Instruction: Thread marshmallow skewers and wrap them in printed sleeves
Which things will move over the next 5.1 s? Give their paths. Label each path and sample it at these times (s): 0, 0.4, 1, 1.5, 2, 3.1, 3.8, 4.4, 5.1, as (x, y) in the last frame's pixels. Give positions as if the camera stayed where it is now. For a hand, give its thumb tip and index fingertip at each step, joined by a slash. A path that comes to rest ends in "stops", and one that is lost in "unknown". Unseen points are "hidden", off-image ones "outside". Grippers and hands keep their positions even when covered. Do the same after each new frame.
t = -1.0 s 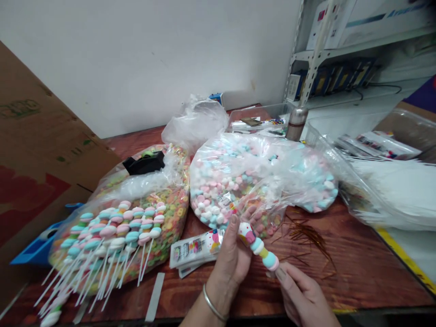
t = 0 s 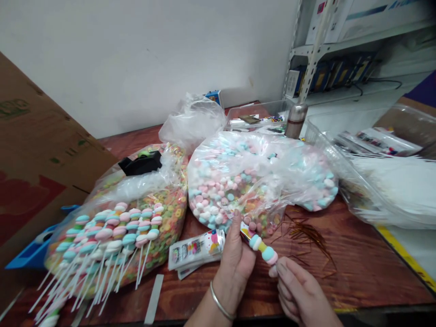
pastel marshmallow skewer: (255, 243) (256, 241) (259, 235) (256, 233) (263, 228) (240, 238) (286, 245) (282, 226) (273, 219)
clear printed sleeve: (239, 223) (243, 226) (250, 219) (250, 224) (261, 224) (238, 235) (288, 244) (284, 224) (274, 216)
gold twist tie: hidden hidden hidden hidden hidden (261, 278) (266, 248) (270, 241) (267, 237)
left hand: (242, 211)/(243, 220) (242, 213)/(251, 224) (250, 216)/(257, 215) (255, 220)/(262, 225) (276, 240)/(283, 238) (251, 258)/(251, 264) (258, 255)/(268, 248) (267, 240)/(270, 242) (268, 238)/(272, 233)
right hand: (277, 266)/(269, 277) (277, 274)/(272, 264) (277, 259)/(271, 276) (275, 266)/(266, 262) (283, 245)/(277, 255) (271, 279)/(271, 293) (290, 254)/(292, 269) (272, 248)/(272, 256) (275, 242)/(271, 247)

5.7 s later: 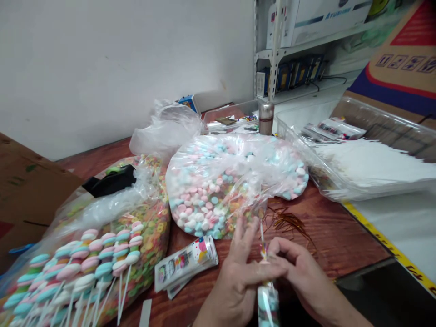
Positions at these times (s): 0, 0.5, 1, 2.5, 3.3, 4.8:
clear printed sleeve: hidden hidden (185, 271) (199, 258) (218, 249) (192, 283)
left hand: (263, 264)/(278, 266) outside outside/(184, 318) (209, 261)/(185, 238) (215, 234)/(214, 238) (180, 261)/(183, 269)
right hand: (267, 260)/(277, 270) (235, 289)/(229, 288) (200, 248)/(201, 248) (217, 238)/(211, 234) (237, 233)/(233, 234) (211, 235)/(201, 227)

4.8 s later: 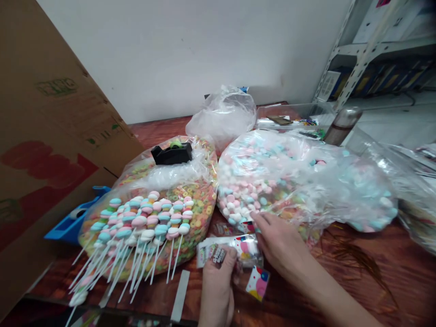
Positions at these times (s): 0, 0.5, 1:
clear printed sleeve: (238, 271) (265, 250) (254, 243)
left hand: (234, 246)/(230, 254) (268, 245)/(260, 241) (251, 236)/(249, 246)
right hand: (263, 232)/(251, 220) (278, 258)/(273, 258) (306, 281)/(298, 253)

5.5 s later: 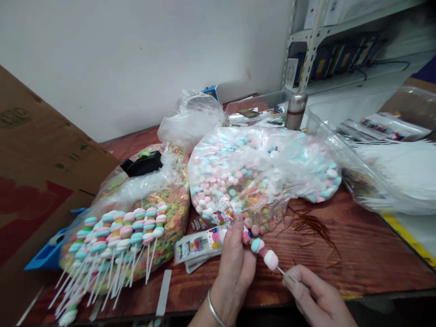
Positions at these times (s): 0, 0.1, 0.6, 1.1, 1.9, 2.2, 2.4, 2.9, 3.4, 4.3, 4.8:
pastel marshmallow skewer: (258, 246) (258, 247) (254, 242) (262, 235) (261, 235) (262, 236) (262, 232) (262, 232) (260, 233) (261, 227) (255, 223)
clear printed sleeve: (234, 224) (240, 226) (236, 219) (249, 216) (244, 218) (246, 218) (250, 214) (246, 213) (244, 212) (248, 209) (244, 208)
left hand: (241, 214)/(246, 220) (243, 216)/(251, 221) (236, 212)/(243, 211) (252, 220)/(266, 224) (242, 202)/(251, 205) (246, 206)/(258, 208) (254, 211)/(266, 212) (245, 207)/(257, 213) (249, 207)/(257, 216) (257, 208)/(263, 214) (245, 213)/(255, 211)
right hand: (285, 277)/(286, 299) (286, 273)/(283, 296) (284, 276)/(280, 283) (283, 265)/(279, 271) (287, 270)/(283, 267) (286, 256)/(283, 278) (282, 262)/(282, 276) (281, 255)/(280, 270) (281, 267)/(274, 261) (278, 252)/(273, 260) (268, 244)/(266, 254)

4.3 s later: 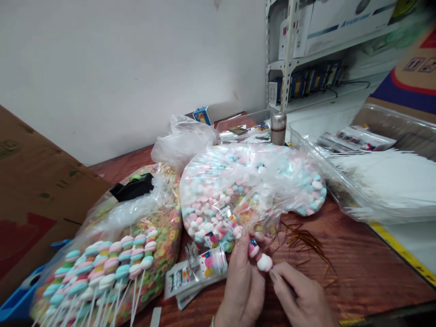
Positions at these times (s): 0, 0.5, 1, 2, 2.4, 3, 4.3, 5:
pastel marshmallow skewer: (253, 249) (248, 245) (229, 250) (227, 257) (232, 259) (235, 243) (234, 259) (267, 244)
clear printed sleeve: (239, 231) (234, 230) (216, 238) (218, 247) (224, 252) (233, 239) (234, 255) (269, 241)
left hand: (248, 230)/(254, 235) (236, 236)/(246, 233) (217, 226)/(221, 228) (213, 227)/(218, 231) (224, 238)/(229, 239) (248, 259)/(257, 252) (235, 273)/(235, 291) (250, 266)/(252, 254)
right hand: (273, 276)/(270, 286) (263, 268)/(261, 279) (252, 278)/(246, 291) (248, 284)/(251, 305) (248, 284)/(243, 288) (254, 264)/(250, 264) (299, 295)/(290, 296) (258, 268)/(257, 278)

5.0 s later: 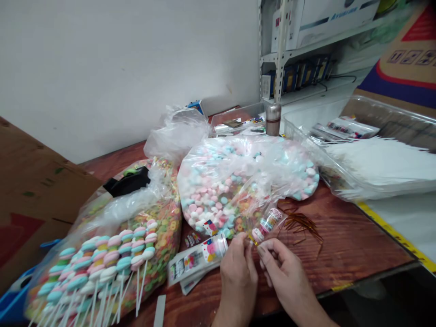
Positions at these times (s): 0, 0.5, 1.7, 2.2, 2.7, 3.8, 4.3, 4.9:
pastel marshmallow skewer: (266, 226) (258, 221) (272, 299) hidden hidden hidden hidden hidden
clear printed sleeve: (268, 223) (258, 217) (274, 302) hidden hidden hidden hidden hidden
clear printed sleeve: (201, 233) (201, 233) (201, 233) (201, 233) (204, 237) (233, 241) (237, 243) (218, 249)
gold twist tie: (253, 242) (253, 241) (260, 266) hidden hidden hidden hidden hidden
left hand: (250, 247)/(252, 236) (254, 238)/(255, 240) (261, 266)/(282, 259) outside (210, 322)/(223, 285) (222, 236)/(230, 240) (232, 242)/(233, 238) (215, 239)/(215, 252)
right hand: (258, 247)/(258, 257) (260, 240)/(259, 241) (269, 263)/(280, 278) (213, 276)/(212, 286) (208, 239)/(212, 246) (257, 252)/(250, 240) (250, 247)/(241, 239) (249, 260)/(237, 253)

